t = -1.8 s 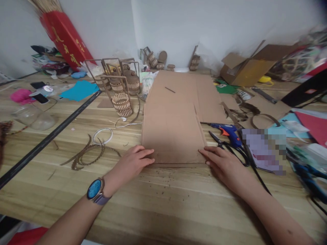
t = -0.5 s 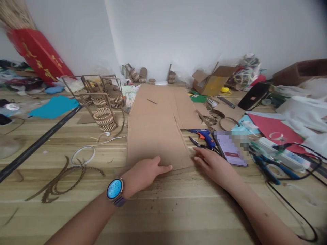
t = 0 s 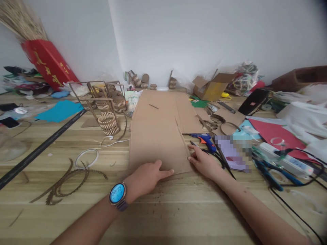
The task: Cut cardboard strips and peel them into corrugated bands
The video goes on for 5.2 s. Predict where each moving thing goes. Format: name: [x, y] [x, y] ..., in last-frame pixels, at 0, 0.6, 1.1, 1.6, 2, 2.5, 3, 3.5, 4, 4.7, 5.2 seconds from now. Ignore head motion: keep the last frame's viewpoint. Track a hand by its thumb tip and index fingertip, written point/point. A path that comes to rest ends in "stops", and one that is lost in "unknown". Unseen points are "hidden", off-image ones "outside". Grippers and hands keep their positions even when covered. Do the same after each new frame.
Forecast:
brown cardboard sheet: [157, 144] [162, 141] [177, 112] [178, 101] [185, 104] [183, 120] [167, 133] [159, 153] stops
long straight cardboard strip: [168, 167] [178, 161] [183, 112] [188, 105] [191, 105] [191, 132] [182, 154] [170, 180] [165, 182] stops
black and clear pen: hidden hidden hidden hidden hidden hidden [189, 189] [207, 186] [197, 180] [209, 179] [209, 179]
left hand: [158, 176]/[173, 172] [158, 173]/[173, 164] [149, 131]/[165, 118] [149, 123]/[165, 108] [156, 121]/[172, 109] [162, 139]/[180, 131] [162, 155]/[180, 148] [165, 190]/[176, 181] [146, 182]/[154, 175] [138, 187]/[150, 181] [137, 187]/[150, 182]
right hand: [190, 157]/[186, 148] [192, 146]/[186, 147] [176, 146]/[176, 142] [175, 133]/[173, 125] [163, 136]/[162, 130] unknown

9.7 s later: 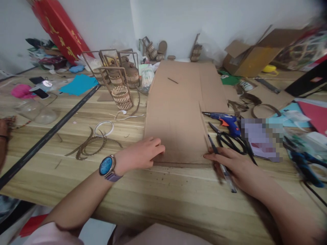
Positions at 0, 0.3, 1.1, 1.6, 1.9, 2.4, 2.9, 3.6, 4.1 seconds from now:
black and clear pen: [222, 164] [222, 163] [222, 163] [222, 163] [222, 163] [222, 163] [236, 166] [212, 163] [212, 164]
left hand: [149, 157]/[160, 157] [149, 158]/[163, 155] [150, 158]/[163, 155] [149, 158]/[163, 155] [150, 159]/[163, 155] [156, 150]/[177, 156] [154, 150]/[182, 158] [155, 160]/[183, 158] [157, 162]/[184, 156]
right hand: [224, 164]/[204, 157] [214, 162]/[204, 158] [215, 161]/[204, 157] [215, 161]/[204, 157] [215, 161]/[204, 158] [214, 163]/[204, 158] [221, 159]/[210, 151] [201, 162]/[197, 157] [201, 162]/[196, 158]

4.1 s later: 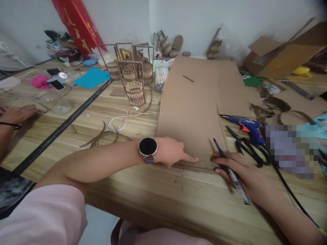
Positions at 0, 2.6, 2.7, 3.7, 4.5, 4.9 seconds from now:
black and clear pen: [231, 171] [188, 175] [185, 175] [259, 185] [269, 183] [297, 188]
left hand: [170, 163]/[198, 160] [181, 156]/[191, 159] [175, 155]/[193, 161] [165, 154]/[196, 161] [192, 160]/[193, 169] [192, 159]/[194, 167]
right hand: [218, 168]/[212, 163] [163, 165]/[162, 167] [163, 166]/[162, 168] [219, 172]/[219, 176] [225, 170]/[227, 177] [245, 173]/[247, 179]

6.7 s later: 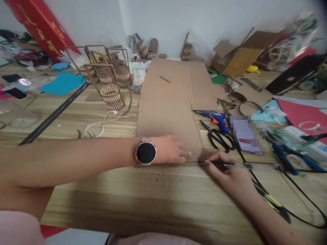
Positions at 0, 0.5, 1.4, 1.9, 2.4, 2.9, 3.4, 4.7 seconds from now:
long straight cardboard strip: [177, 157] [178, 157] [169, 126] stops
black and clear pen: [239, 165] [243, 166] [208, 158] [179, 121] stops
yellow and black utility knife: [267, 198] [267, 198] [267, 198] [267, 198] [248, 184] [231, 175] [197, 162] [185, 158]
left hand: [171, 155]/[174, 165] [171, 155]/[174, 164] [147, 158]/[150, 149] [145, 167]/[147, 163] [142, 160]/[145, 161] [144, 162]/[143, 162] [159, 162]/[154, 162] [163, 152]/[166, 137]
right hand: [206, 159]/[209, 167] [219, 157]/[216, 157] [197, 143]/[194, 144] [194, 119]/[191, 106] [240, 181]/[236, 172] [215, 171]/[213, 171] [191, 155]/[187, 153] [185, 161]/[183, 159]

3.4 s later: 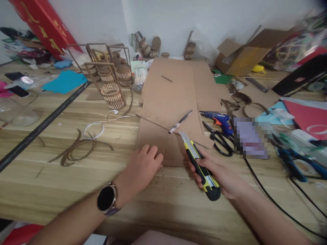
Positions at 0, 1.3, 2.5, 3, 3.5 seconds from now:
yellow and black utility knife: [200, 167] [187, 161] [177, 161] [181, 162] [187, 162]
left hand: [159, 164]/[154, 163] [164, 154]/[167, 138] stops
right hand: [193, 158]/[189, 155] [186, 163]/[184, 161] [194, 159]/[188, 164] [194, 161]/[190, 164] [199, 163]/[194, 164]

